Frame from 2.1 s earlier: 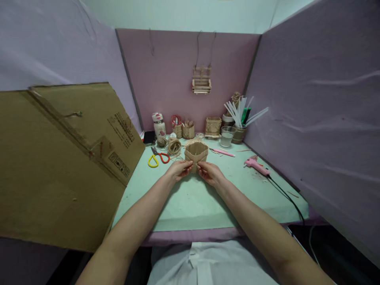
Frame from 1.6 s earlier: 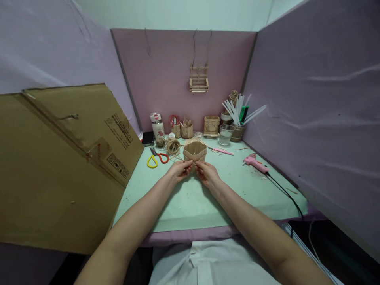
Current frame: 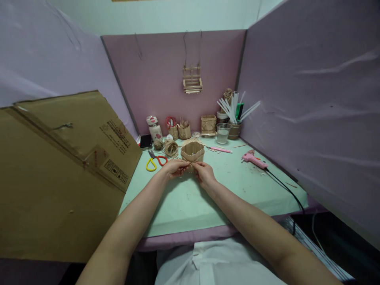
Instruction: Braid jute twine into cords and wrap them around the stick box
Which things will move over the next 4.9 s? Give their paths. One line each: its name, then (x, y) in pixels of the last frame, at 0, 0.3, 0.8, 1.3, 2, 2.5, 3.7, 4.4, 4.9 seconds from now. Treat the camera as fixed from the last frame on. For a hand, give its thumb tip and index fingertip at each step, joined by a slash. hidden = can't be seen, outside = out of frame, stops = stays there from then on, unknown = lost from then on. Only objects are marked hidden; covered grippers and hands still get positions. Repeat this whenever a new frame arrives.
thick jute cord: (190, 165) (191, 164) (192, 166) (191, 165) (193, 164) (192, 163) (194, 162) (172, 156) (167, 148)
left hand: (190, 163)/(189, 165) (192, 163)/(188, 166) (193, 165)/(192, 170) (190, 166)/(191, 169) (191, 164)/(191, 169) (191, 164)/(191, 168) (193, 164)/(192, 168) (168, 146)/(167, 147) (167, 145)/(165, 145)
right hand: (191, 163)/(194, 165) (191, 163)/(193, 165) (193, 164)/(193, 165) (192, 164)/(193, 165) (196, 163)/(193, 165) (194, 164)/(191, 165) (195, 165)/(190, 167) (208, 152)/(206, 152) (203, 139)/(204, 140)

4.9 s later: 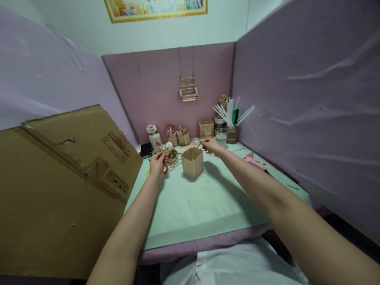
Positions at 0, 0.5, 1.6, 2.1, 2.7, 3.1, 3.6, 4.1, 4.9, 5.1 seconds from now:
red and yellow scissors: (164, 169) (164, 169) (164, 169) (146, 172) (154, 177) (187, 190) (196, 190) (191, 186) (191, 185) (181, 168)
thick jute cord: (167, 156) (161, 164) (160, 190) (139, 186) (142, 189) (150, 191) (158, 184) (160, 183) (159, 183) (154, 193)
left hand: (167, 153)/(165, 153) (160, 152)/(160, 152) (145, 157)/(145, 157) (129, 161)/(129, 161) (126, 162)/(126, 162) (148, 162)/(148, 160) (166, 168)/(165, 168) (169, 168)/(165, 169) (167, 168)/(163, 168) (154, 166)/(153, 166)
right hand: (202, 145)/(202, 146) (217, 111)/(216, 114) (208, 148)/(206, 149) (154, 173)/(154, 170) (156, 177)/(160, 178) (185, 196)/(190, 194) (189, 190)/(191, 197) (183, 184)/(185, 196) (177, 183)/(183, 195) (164, 170)/(173, 176)

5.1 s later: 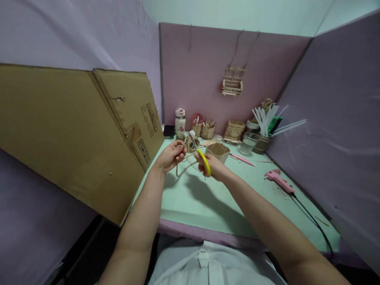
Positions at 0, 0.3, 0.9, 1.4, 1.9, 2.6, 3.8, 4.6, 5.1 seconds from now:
red and yellow scissors: (201, 158) (191, 156) (172, 154) stops
thick jute cord: (178, 171) (173, 172) (186, 168) (221, 165) (219, 170) (219, 172) (219, 172) stops
left hand: (186, 146)/(183, 146) (177, 146)/(177, 144) (198, 154)/(196, 151) (227, 165)/(221, 162) (227, 169)/(222, 171) (225, 171)/(221, 172) (226, 169)/(222, 170) (226, 170)/(223, 168) (225, 170)/(222, 166)

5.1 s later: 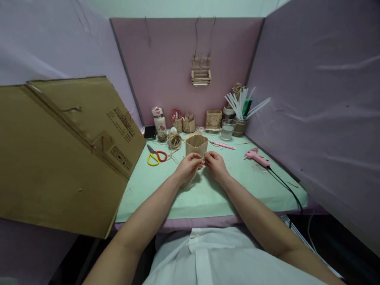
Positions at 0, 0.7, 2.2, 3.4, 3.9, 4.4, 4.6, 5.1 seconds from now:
thick jute cord: (200, 162) (201, 162) (173, 153) (173, 162) (173, 162) (172, 161) (167, 163) (173, 169)
left hand: (203, 161)/(201, 158) (204, 159)/(205, 165) (134, 142)/(135, 143) (195, 163)/(196, 164) (196, 163)/(195, 167) (193, 160)/(193, 163) (175, 144)/(175, 146) (176, 148)/(173, 144)
right hand: (204, 153)/(205, 158) (204, 155)/(205, 158) (212, 156)/(215, 161) (197, 158)/(199, 164) (198, 157)/(200, 163) (200, 154)/(199, 160) (207, 152)/(206, 153) (208, 151)/(204, 156)

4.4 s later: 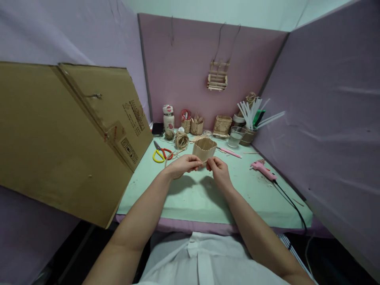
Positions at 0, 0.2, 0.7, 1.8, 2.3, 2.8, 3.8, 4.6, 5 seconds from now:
hexagonal stick box: (204, 150) (204, 150) (204, 150) (203, 152) (209, 142) (213, 142) stops
thick jute cord: (181, 160) (175, 161) (180, 168) (183, 174) (177, 176) (177, 175) hidden (151, 152) (149, 152)
thin jute strands: hidden hidden hidden (187, 162) (187, 162) (188, 163) (220, 142) (204, 159) (198, 154)
left hand: (203, 162)/(201, 165) (186, 144)/(185, 146) (186, 148)/(183, 144) (187, 149)/(188, 147) (168, 147)/(166, 145) (166, 153)/(165, 151) unknown
right hand: (210, 157)/(207, 163) (217, 156)/(214, 157) (220, 156)/(215, 160) (201, 155)/(203, 148) (206, 144)/(209, 142) (197, 154)/(197, 156) (229, 123)/(229, 127) (214, 149)/(214, 151) (207, 151)/(207, 154)

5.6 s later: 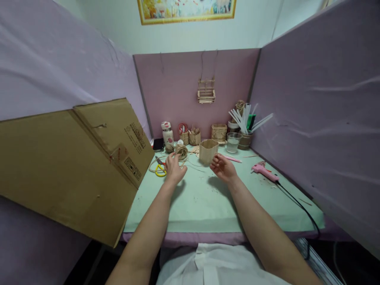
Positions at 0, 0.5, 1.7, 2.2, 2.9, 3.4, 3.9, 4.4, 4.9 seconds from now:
thin jute strands: (201, 168) (203, 167) (208, 167) (202, 167) (201, 166) (201, 165) (201, 166) (202, 166) (200, 168)
left hand: (183, 166)/(181, 156) (205, 163)/(204, 162) (206, 166)/(206, 168) (202, 165)/(202, 165) (197, 163)/(199, 164) (196, 162)/(197, 161) (199, 166)/(201, 165) (201, 166)/(203, 165) (202, 163)/(201, 166)
right hand: (216, 155)/(217, 159) (201, 167)/(202, 168) (209, 161)/(211, 161) (201, 168)/(204, 166) (205, 163)/(205, 167) (205, 161)/(204, 164) (202, 166)/(201, 166) stops

